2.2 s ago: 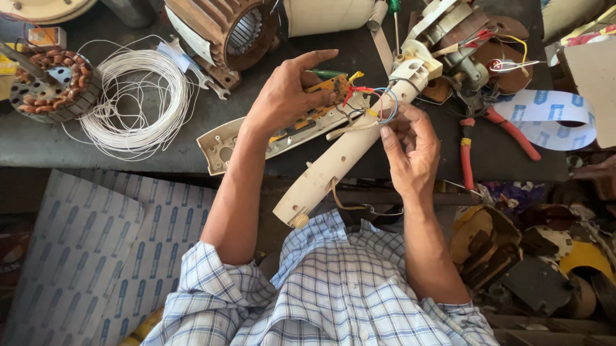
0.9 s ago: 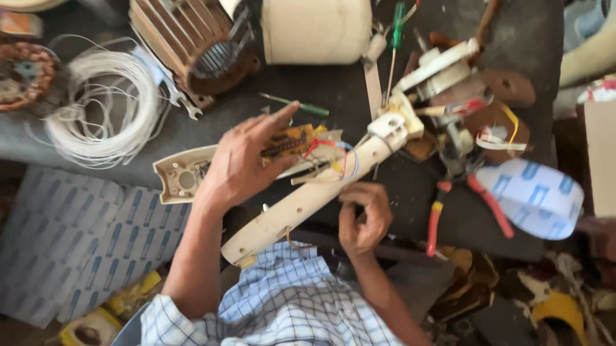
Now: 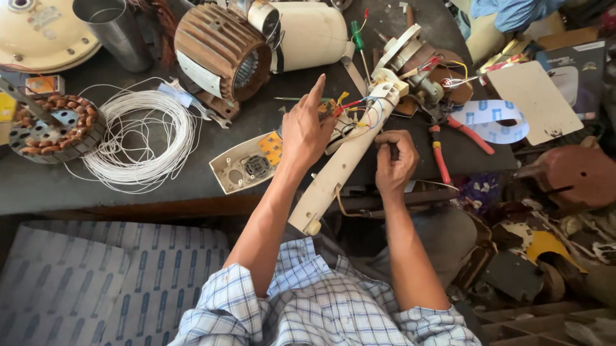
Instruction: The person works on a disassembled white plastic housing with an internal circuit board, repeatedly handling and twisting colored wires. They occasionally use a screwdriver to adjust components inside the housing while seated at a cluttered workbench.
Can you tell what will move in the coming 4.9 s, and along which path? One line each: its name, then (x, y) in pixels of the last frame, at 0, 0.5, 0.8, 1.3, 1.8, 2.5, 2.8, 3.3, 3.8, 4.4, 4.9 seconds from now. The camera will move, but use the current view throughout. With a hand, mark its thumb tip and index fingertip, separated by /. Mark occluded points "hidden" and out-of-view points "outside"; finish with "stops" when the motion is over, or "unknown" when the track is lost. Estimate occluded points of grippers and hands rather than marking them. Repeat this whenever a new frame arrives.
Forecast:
left hand: (332, 119)/(321, 73) (334, 134)/(323, 75) (327, 131)/(327, 73) (326, 130)/(328, 73) (326, 129)/(329, 73) (328, 132)/(330, 76) (328, 132)/(330, 75) (330, 133)/(332, 75) (345, 113)/(356, 65) (334, 115)/(352, 64) (341, 112)/(354, 65)
right hand: (386, 145)/(381, 141) (388, 144)/(384, 141) (389, 143)/(385, 141) (390, 143)/(385, 143) (390, 144)/(387, 142) (366, 112)/(369, 100) (362, 116)/(362, 105) (360, 117)/(361, 105) (362, 114)/(363, 105) (362, 118)/(365, 104) (355, 99)/(363, 97)

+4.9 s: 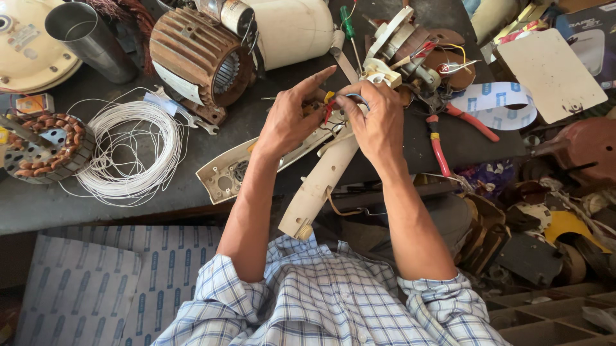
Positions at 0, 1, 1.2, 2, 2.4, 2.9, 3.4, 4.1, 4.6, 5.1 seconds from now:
orange and green circuit board: (289, 128) (290, 129) (288, 130) (289, 130) (289, 131) (290, 131) (291, 135) (290, 135) (288, 136) (292, 140)
bunch of colored wires: (342, 106) (345, 120) (344, 120) (337, 110) (336, 114) (336, 115) (337, 118) (336, 126) (334, 134) (338, 127)
left hand: (324, 111)/(332, 61) (324, 117)/(333, 65) (329, 121)/(334, 69) (325, 119)/(334, 65) (323, 119)/(335, 65) (321, 114)/(325, 57) (326, 136)/(319, 87) (335, 142)/(311, 91) (321, 132)/(315, 77) (325, 134)/(328, 86)
right hand: (337, 97)/(344, 94) (332, 154)/(327, 145) (335, 147)/(331, 139) (339, 113)/(341, 107) (339, 121)/(341, 114) (335, 123)/(342, 105) (333, 126)/(341, 106) (337, 125)/(330, 106) (339, 125)/(334, 117) (338, 133)/(342, 121)

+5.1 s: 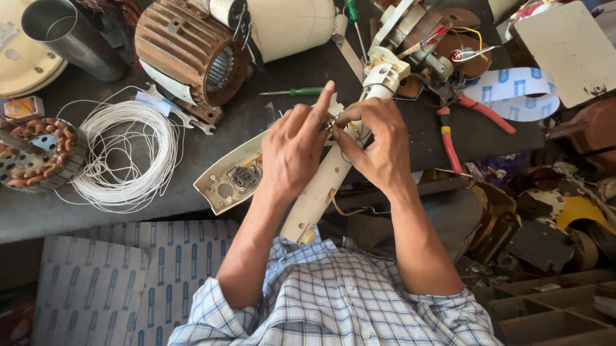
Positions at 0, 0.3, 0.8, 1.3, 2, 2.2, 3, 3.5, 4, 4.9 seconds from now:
orange and green circuit board: (289, 142) (296, 145) (297, 149) (299, 150) (300, 149) (300, 149) (298, 139) (298, 134) (294, 132) (292, 132)
bunch of colored wires: (339, 125) (345, 121) (351, 121) (349, 124) (351, 127) (351, 127) (352, 124) (355, 119) (354, 119) (348, 117)
left hand: (325, 133)/(327, 82) (326, 135)/(334, 97) (316, 152)/(310, 116) (312, 160)/(305, 128) (308, 181)/(313, 151) (309, 179)/(314, 151) (305, 135)/(303, 98) (303, 123)/(302, 89) (300, 121)/(301, 87) (298, 122)/(298, 88)
right hand: (339, 131)/(343, 119) (341, 132)/(343, 114) (342, 136)/(344, 124) (342, 140)/(347, 130) (339, 144)/(351, 136) (339, 144)/(352, 135) (350, 141)/(362, 125) (375, 135)/(375, 124) (372, 139)/(373, 127) (365, 116)/(364, 105)

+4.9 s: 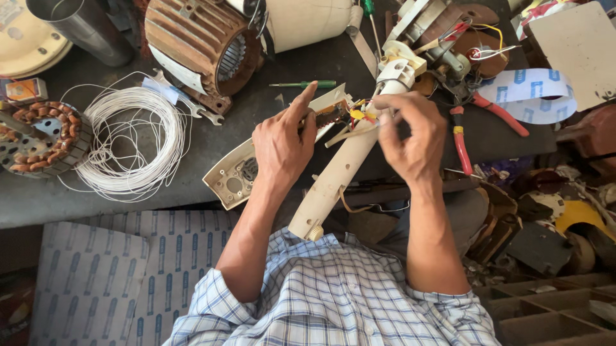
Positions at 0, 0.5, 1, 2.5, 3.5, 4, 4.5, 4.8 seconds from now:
bunch of colored wires: (363, 113) (358, 112) (362, 114) (360, 118) (360, 119) (356, 107) (361, 101) (361, 104)
left hand: (310, 115)/(312, 80) (309, 114)/(311, 79) (308, 114)/(311, 78) (297, 108)/(301, 70) (299, 108)/(301, 69) (300, 106)/(302, 64) (336, 130)/(330, 65) (351, 128)/(334, 59)
right hand: (382, 112)/(381, 101) (360, 116)/(365, 106) (351, 133)/(361, 132) (371, 105)/(373, 93) (361, 131)/(367, 108) (357, 103)/(368, 97) (359, 86)/(367, 78) (364, 109)/(363, 98)

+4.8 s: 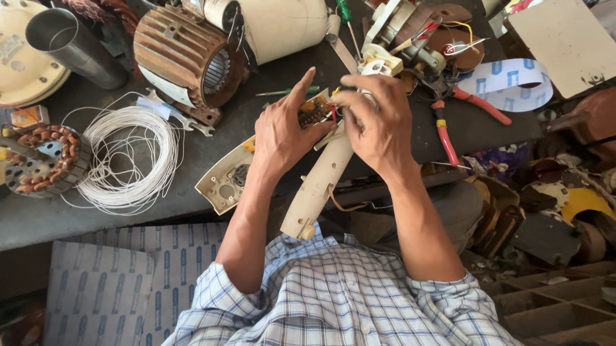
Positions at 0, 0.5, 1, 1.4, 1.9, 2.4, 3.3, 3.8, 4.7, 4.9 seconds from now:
bunch of colored wires: (339, 104) (342, 102) (341, 101) (342, 101) (344, 105) (350, 103) (352, 107) stops
left hand: (334, 128)/(311, 64) (325, 119)/(314, 85) (325, 118)/(317, 86) (325, 117)/(315, 87) (331, 125)/(315, 86) (327, 111)/(316, 89) (333, 104)/(315, 86) (329, 102)/(317, 90) (280, 161)/(262, 122) (268, 192)/(262, 171)
right hand: (343, 108)/(339, 97) (339, 102)/(344, 91) (340, 98)/(341, 92) (335, 110)/(340, 102) (339, 124)/(336, 115) (362, 107)/(360, 94) (355, 111)/(351, 100) (379, 115)/(371, 101) (404, 239)/(407, 230) (400, 231)/(403, 225)

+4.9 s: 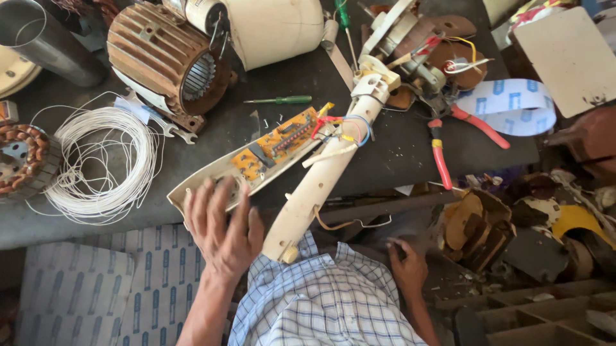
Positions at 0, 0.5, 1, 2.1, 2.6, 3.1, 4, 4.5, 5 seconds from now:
left hand: (250, 210)/(244, 189) (262, 222)/(259, 212) (263, 206)/(266, 197) (266, 202)/(269, 186) (266, 190)/(269, 172) (264, 193)/(266, 174) (269, 194)/(270, 174) stops
right hand: (389, 245)/(393, 239) (387, 240)/(395, 235) (388, 242)/(396, 237) (388, 240)/(396, 236) (392, 238)/(394, 235) (395, 237)/(394, 234) (390, 231)/(395, 227) stops

